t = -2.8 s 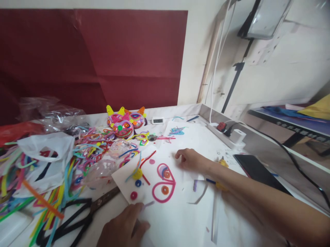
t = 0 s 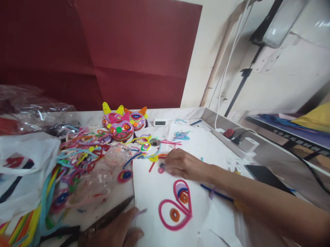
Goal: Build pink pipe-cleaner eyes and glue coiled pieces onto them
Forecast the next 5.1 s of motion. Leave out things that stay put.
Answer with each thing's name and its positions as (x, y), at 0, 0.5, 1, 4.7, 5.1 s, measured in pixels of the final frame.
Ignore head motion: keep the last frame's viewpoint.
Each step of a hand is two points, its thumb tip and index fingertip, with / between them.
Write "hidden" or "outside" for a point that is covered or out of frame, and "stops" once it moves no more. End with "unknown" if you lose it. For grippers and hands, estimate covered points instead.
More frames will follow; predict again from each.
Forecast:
yellow pipe-cleaner coil: (154, 158) (171, 160) stops
blue pipe-cleaner coil: (162, 165) (164, 166) (167, 168) (178, 165) (178, 165)
red pipe-cleaner piece: (163, 156) (162, 156) (163, 157) (190, 162) (190, 162)
right hand: (167, 173)/(164, 173) (168, 169)/(166, 169) (166, 173)/(166, 174) (219, 230)/(224, 243) (189, 196)/(188, 210)

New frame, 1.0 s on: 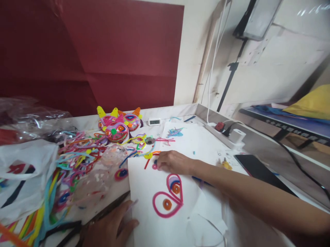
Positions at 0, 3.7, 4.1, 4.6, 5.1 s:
long lilac pipe cleaner: hidden (188, 242) (154, 245) (147, 242) (152, 241)
blue pipe-cleaner coil: (156, 163) (171, 160) stops
red pipe-cleaner piece: (156, 154) (182, 156) stops
right hand: (159, 169)/(159, 169) (199, 211)/(204, 222) (175, 186)/(174, 198) (162, 185)/(162, 187) (156, 187)/(160, 187)

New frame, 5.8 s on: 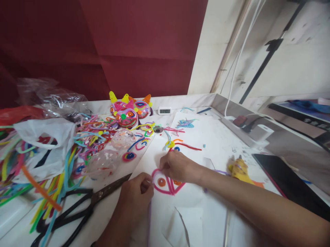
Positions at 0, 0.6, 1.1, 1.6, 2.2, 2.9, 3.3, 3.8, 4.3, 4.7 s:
long lilac pipe cleaner: (150, 216) (150, 216) (146, 217) (145, 220) (143, 217) (144, 205) (141, 213) (148, 173) stops
left hand: (152, 185)/(153, 184) (151, 185)/(154, 185) (150, 184)/(154, 182) (151, 183)/(155, 182) (149, 178)/(151, 172) (147, 173)/(147, 164) (150, 176)/(151, 166) (151, 174)/(155, 167) (150, 174)/(154, 170) (151, 175)/(156, 173)
right hand: (167, 170)/(163, 174) (166, 171)/(163, 174) (163, 172)/(163, 177) (169, 169)/(166, 174) (176, 162)/(167, 164) (197, 179)/(189, 170) (196, 186)/(191, 175) (197, 177)/(193, 175) (172, 165)/(167, 167) (167, 167)/(164, 172)

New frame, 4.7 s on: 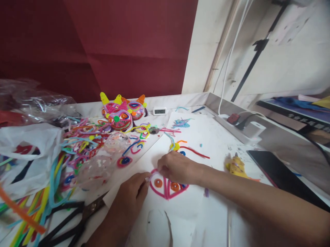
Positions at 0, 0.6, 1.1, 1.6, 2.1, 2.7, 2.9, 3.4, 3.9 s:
long lilac pipe cleaner: (147, 180) (149, 181) (138, 213) (149, 216) (239, 207) (195, 155) (187, 155) (183, 155) (183, 155)
left hand: (148, 180)/(154, 177) (149, 183)/(153, 182) (150, 183)/(151, 179) (155, 190)/(154, 195) (143, 178)/(142, 176) (147, 175)/(147, 175) (148, 179)/(149, 178) (145, 182)/(149, 180) (144, 183)/(149, 181)
right hand: (165, 171)/(162, 176) (165, 173)/(160, 175) (166, 174)/(160, 176) (159, 174)/(158, 178) (163, 140)/(167, 141) (162, 169)/(155, 176) (159, 171)/(152, 176) (158, 172)/(149, 176) (156, 176)/(149, 176)

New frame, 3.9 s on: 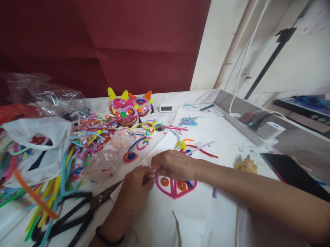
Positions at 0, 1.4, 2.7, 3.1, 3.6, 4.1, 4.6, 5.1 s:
long lilac pipe cleaner: (190, 153) (190, 153) (195, 155) (195, 155) (216, 165) (211, 163) (212, 165) (208, 164)
left hand: (149, 178)/(154, 177) (151, 178)/(154, 177) (151, 179)/(156, 178) (151, 180)/(156, 178) (152, 181)/(157, 179) (152, 181)/(158, 178) (153, 180)/(161, 178) (153, 180)/(161, 179)

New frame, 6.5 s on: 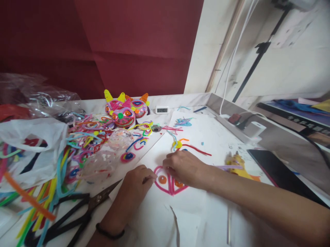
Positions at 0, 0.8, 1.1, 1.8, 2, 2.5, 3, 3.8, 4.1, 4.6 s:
long lilac pipe cleaner: (218, 167) (214, 168) (214, 168) (161, 173) (160, 173) (160, 172) (160, 166) (171, 174) (187, 144) (180, 138)
left hand: (152, 177)/(156, 183) (152, 178)/(157, 183) (151, 179)/(157, 182) (152, 178)/(157, 182) (151, 178)/(157, 182) (150, 177)/(156, 182) (150, 170)/(153, 169) (165, 174)/(167, 181) (161, 165)/(163, 168) (161, 162)/(162, 164)
right hand: (171, 170)/(170, 173) (173, 173)/(169, 181) (176, 173)/(169, 183) (164, 176)/(168, 175) (163, 175)/(168, 175) (163, 173)/(167, 170) (162, 164)/(164, 161) (179, 174)/(171, 163) (243, 144)/(237, 141) (262, 186)/(245, 178)

